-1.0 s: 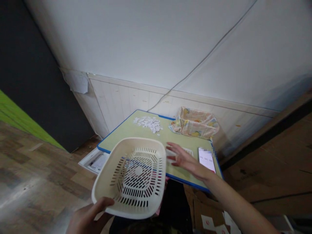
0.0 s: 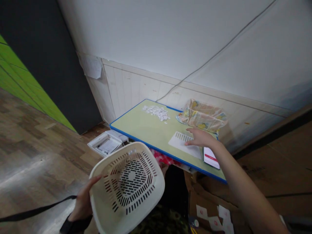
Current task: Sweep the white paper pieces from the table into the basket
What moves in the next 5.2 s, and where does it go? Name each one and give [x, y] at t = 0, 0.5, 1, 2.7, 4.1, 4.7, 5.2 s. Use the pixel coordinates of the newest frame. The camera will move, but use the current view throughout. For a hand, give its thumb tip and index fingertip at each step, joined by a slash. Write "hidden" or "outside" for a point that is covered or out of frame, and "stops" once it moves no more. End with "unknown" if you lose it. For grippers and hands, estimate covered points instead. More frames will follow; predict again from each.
cream slotted plastic basket: [128, 185] [138, 190] [140, 179] [141, 171] stops
white slotted plastic scraper: [185, 144] [184, 144] [185, 124] hidden [164, 119] [170, 117] [176, 122]
left hand: [105, 174]/[110, 175] [121, 178]/[126, 179] [122, 175]/[128, 170] [126, 170]/[130, 163] stops
right hand: [186, 144]/[186, 131] [189, 148]/[190, 139] [187, 118]/[191, 118] unknown

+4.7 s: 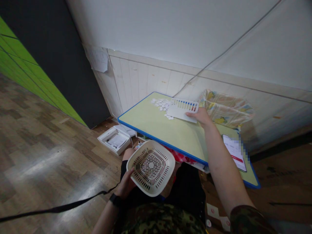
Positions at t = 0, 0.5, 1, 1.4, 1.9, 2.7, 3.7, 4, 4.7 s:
cream slotted plastic basket: [151, 167] [150, 166] [150, 166] [148, 159] stops
white slotted plastic scraper: [183, 110] [189, 115] [184, 117] [179, 120] [185, 117] [188, 122] [182, 123] [183, 122] [186, 120]
few white paper scraps: hidden hidden [165, 123] [161, 127] [158, 132] stops
left hand: [133, 167]/[140, 160] [133, 167]/[138, 160] [135, 166]/[139, 158] [132, 162]/[135, 156] [133, 162]/[136, 154] [131, 163]/[137, 158] [132, 162]/[137, 158] stops
right hand: [186, 114]/[188, 110] [192, 121]/[194, 116] [188, 122]/[190, 118] [182, 124]/[184, 120] [187, 123]/[190, 118] [191, 128]/[193, 121] [185, 129]/[188, 123] [187, 127]/[189, 122] [189, 127]/[192, 120]

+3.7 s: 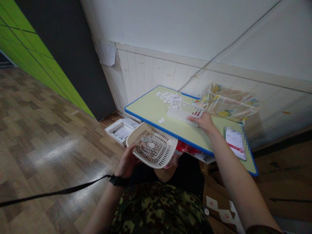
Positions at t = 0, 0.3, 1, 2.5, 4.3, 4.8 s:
cream slotted plastic basket: [152, 146] [151, 145] [151, 145] [152, 143] [148, 153] [150, 160]
white slotted plastic scraper: [185, 113] [186, 112] [189, 111] [177, 118] hidden [194, 120]
few white paper scraps: [161, 121] [161, 121] [161, 121] [157, 125] [149, 148] [151, 154]
left hand: [137, 145]/[141, 143] [136, 144]/[141, 142] [136, 144]/[141, 141] [136, 141]/[142, 140] [129, 152]/[135, 148] [131, 156]/[138, 151]
right hand: [188, 118]/[190, 114] [189, 117]/[192, 113] [192, 117]/[195, 111] [181, 124]/[181, 119] unknown

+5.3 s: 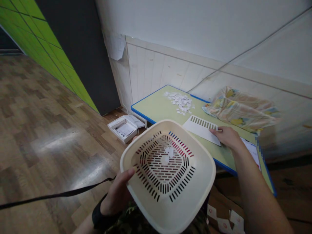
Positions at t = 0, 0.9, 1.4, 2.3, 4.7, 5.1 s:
cream slotted plastic basket: [168, 172] [181, 154] [180, 154] [180, 154] [155, 159] [150, 154]
white slotted plastic scraper: [202, 129] [211, 130] [211, 130] hidden [202, 98] [197, 96]
few white paper scraps: [167, 155] [173, 149] [176, 146] [178, 146] [157, 155] [153, 151]
left hand: [134, 166]/[146, 162] [166, 164]/[154, 142] [162, 161]/[154, 142] [161, 159]/[154, 142] [140, 154]/[141, 150] [137, 149]/[137, 146]
right hand: [210, 130]/[215, 133] [179, 143]/[177, 146] [181, 137]/[177, 141] [185, 135]/[182, 137] [208, 95]/[210, 93] [205, 94]/[205, 93]

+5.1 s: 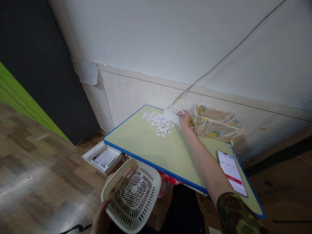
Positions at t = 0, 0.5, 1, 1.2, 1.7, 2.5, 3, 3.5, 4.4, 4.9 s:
cream slotted plastic basket: [133, 193] [134, 188] stops
white slotted plastic scraper: [174, 115] [168, 116] [164, 120] [162, 121] [169, 119] [170, 120] [169, 122] [170, 122] [167, 124] [166, 125]
pile of white paper pieces: [159, 122] [159, 124] [159, 126] [158, 126] [157, 124] [156, 125] [155, 125] [155, 125] [152, 121] [152, 121]
few white paper scraps: [136, 189] [137, 182] stops
left hand: [113, 194]/[116, 186] [115, 187]/[118, 182] [116, 186]/[118, 181] stops
right hand: [179, 114]/[180, 112] [174, 113]/[176, 113] [169, 116]/[170, 114] [169, 117]/[169, 115] [174, 115]/[175, 113] [174, 116]/[174, 112] [172, 117]/[172, 113] [172, 116]/[174, 113] [169, 118]/[169, 114] [167, 118]/[167, 115]

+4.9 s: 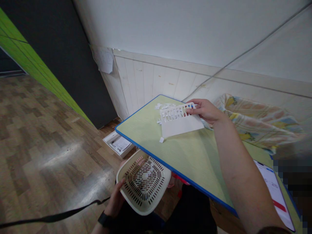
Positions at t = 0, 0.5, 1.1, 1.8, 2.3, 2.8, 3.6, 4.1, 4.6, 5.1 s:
white slotted plastic scraper: [181, 120] [180, 120] [177, 119] [183, 124] [180, 124] [181, 138] [182, 159] [184, 156] [186, 147] [190, 144]
few white paper scraps: [146, 175] [146, 176] [145, 176] [143, 182] stops
left hand: [125, 177]/[130, 170] [125, 177]/[130, 170] [123, 178]/[130, 171] [122, 186]/[126, 169] stops
right hand: [185, 112]/[184, 107] [184, 112]/[184, 106] [183, 112]/[183, 105] [189, 114]/[192, 106] [188, 115]/[189, 109] unknown

